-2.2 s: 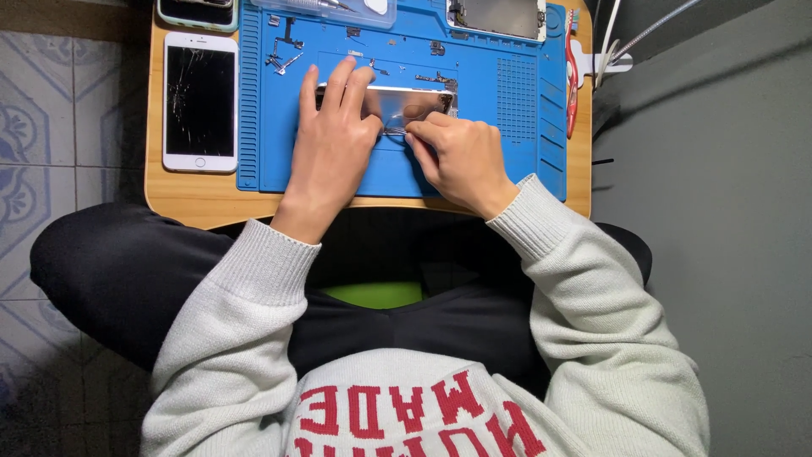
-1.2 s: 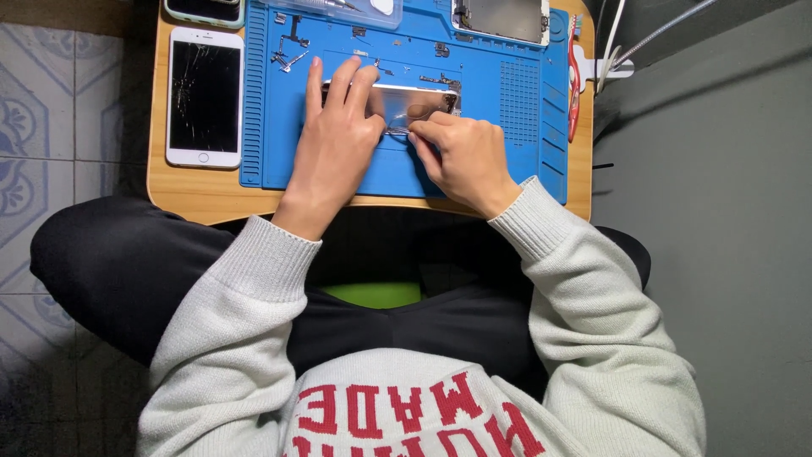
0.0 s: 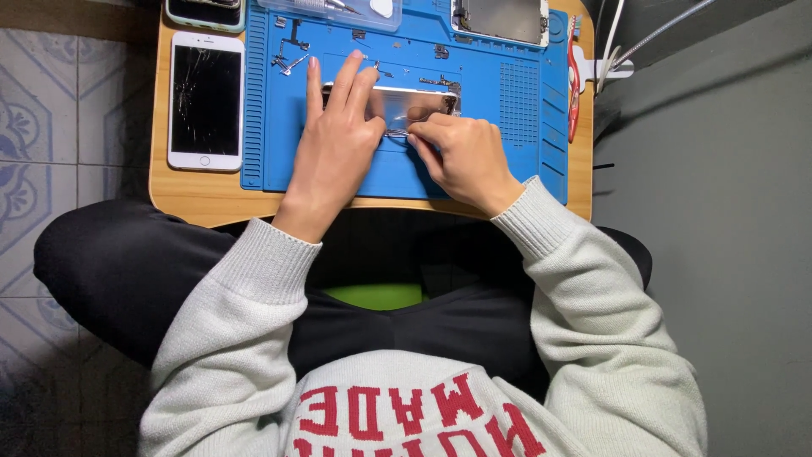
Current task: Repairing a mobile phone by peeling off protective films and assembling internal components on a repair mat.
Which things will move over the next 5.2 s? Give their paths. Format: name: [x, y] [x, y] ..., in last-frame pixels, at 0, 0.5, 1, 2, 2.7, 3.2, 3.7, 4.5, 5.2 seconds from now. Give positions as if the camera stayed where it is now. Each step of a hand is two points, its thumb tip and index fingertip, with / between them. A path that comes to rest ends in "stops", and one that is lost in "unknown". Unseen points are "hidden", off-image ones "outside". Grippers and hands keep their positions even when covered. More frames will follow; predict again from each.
metal tweezers: hidden hidden [490, 52] [456, 3] [455, 4] [511, 3] [460, 147] [441, 169] [461, 146]
right hand: [415, 136]/[411, 133] [416, 136]/[412, 132] [499, 87]/[488, 66] [432, 9]/[431, 11] [430, 9]/[428, 7] outside [439, 150]/[436, 139] [426, 160]/[421, 151] [436, 146]/[432, 137]

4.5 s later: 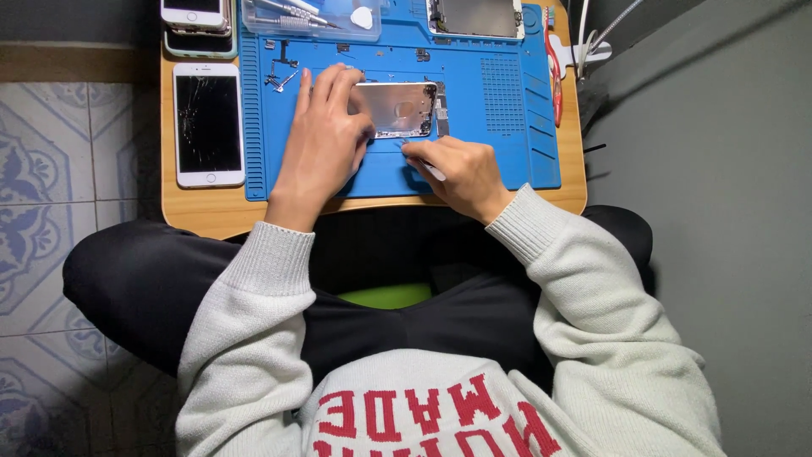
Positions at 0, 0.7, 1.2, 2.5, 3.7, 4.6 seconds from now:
metal tweezers: [428, 165] [444, 140] [445, 142] [442, 141] [417, 146] [417, 143]
right hand: [413, 157]/[406, 149] [420, 142]/[415, 134] [423, 144]/[422, 141] [420, 145]/[421, 140] [396, 142]/[394, 136] [395, 141]/[394, 135]

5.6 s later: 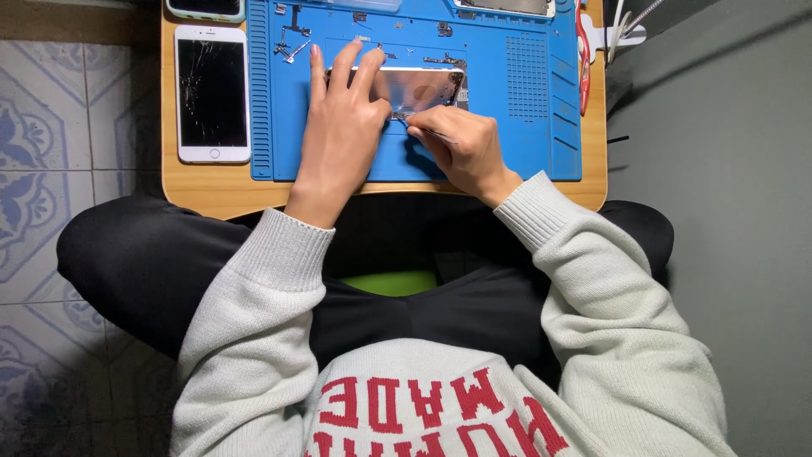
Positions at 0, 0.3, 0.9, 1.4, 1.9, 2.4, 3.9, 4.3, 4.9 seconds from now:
metal tweezers: [433, 133] [431, 133] [431, 133] [432, 134] [442, 133] [600, 54] [530, 72] [513, 73] [513, 73]
small blue screwdriver: hidden hidden hidden hidden hidden hidden hidden outside [382, 29]
right hand: [409, 129]/[409, 123] [409, 130]/[408, 125] [410, 129]/[408, 124] [409, 128]/[410, 123] [414, 129]/[416, 127] [576, 30]/[560, 20] [526, 59]/[527, 40] outside outside

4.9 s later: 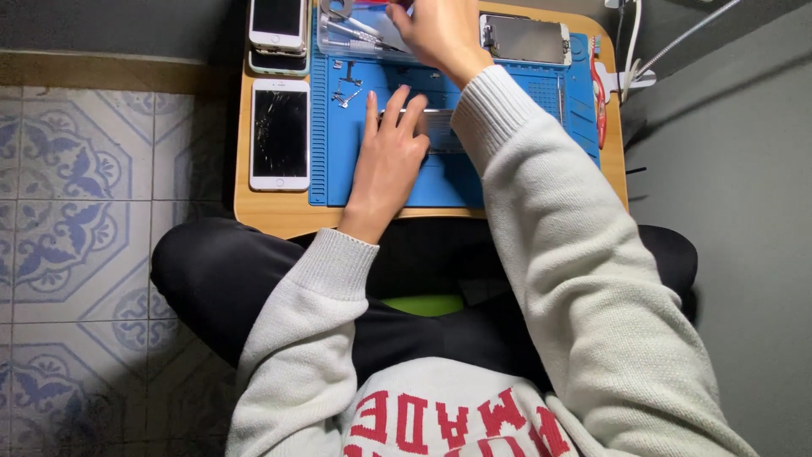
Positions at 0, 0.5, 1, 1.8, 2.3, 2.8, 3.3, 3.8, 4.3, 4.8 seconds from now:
small blue screwdriver: [441, 71] [508, 126] [473, 145] [459, 130] [457, 131] [459, 133] [469, 132] stops
right hand: [390, 5]/[400, 9] [502, 128]/[508, 124] [462, 152]/[476, 128] [448, 142]/[468, 114] [449, 144]/[468, 115] [450, 146]/[472, 115] [454, 147]/[487, 113] [452, 145]/[483, 111] [451, 146]/[482, 110] [455, 144]/[489, 108]

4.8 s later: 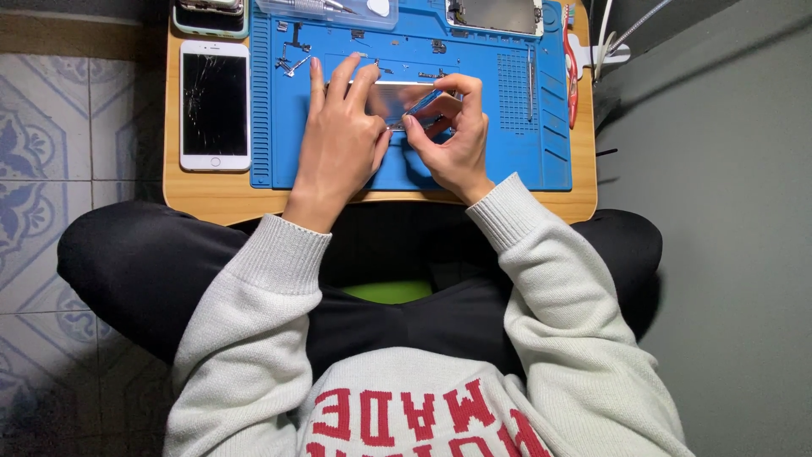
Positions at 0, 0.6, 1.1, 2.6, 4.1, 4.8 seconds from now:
small blue screwdriver: [422, 103] [419, 104] [419, 104] [407, 109] [393, 98] [408, 106]
right hand: [407, 122]/[439, 82] [403, 122]/[434, 83] [404, 122]/[433, 84] [404, 122]/[417, 92] [387, 85]/[393, 84] [401, 113]/[405, 97]

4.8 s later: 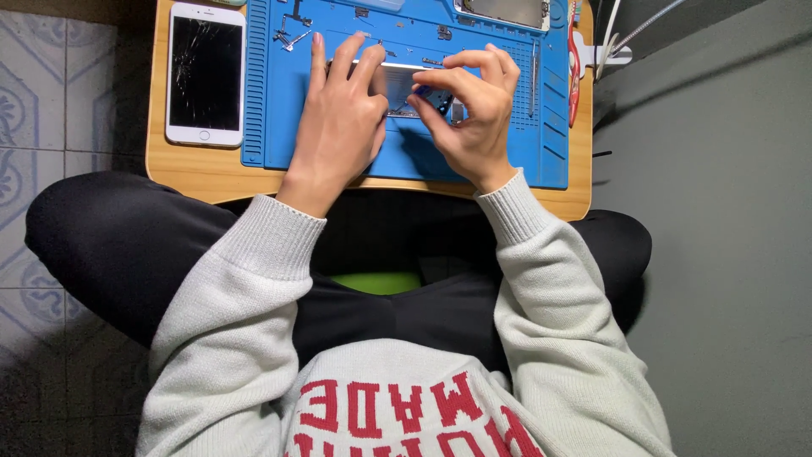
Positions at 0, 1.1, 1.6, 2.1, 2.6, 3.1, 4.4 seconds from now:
small blue screwdriver: [416, 91] [433, 82] stops
right hand: [408, 99]/[413, 82] [426, 88]/[436, 63] stops

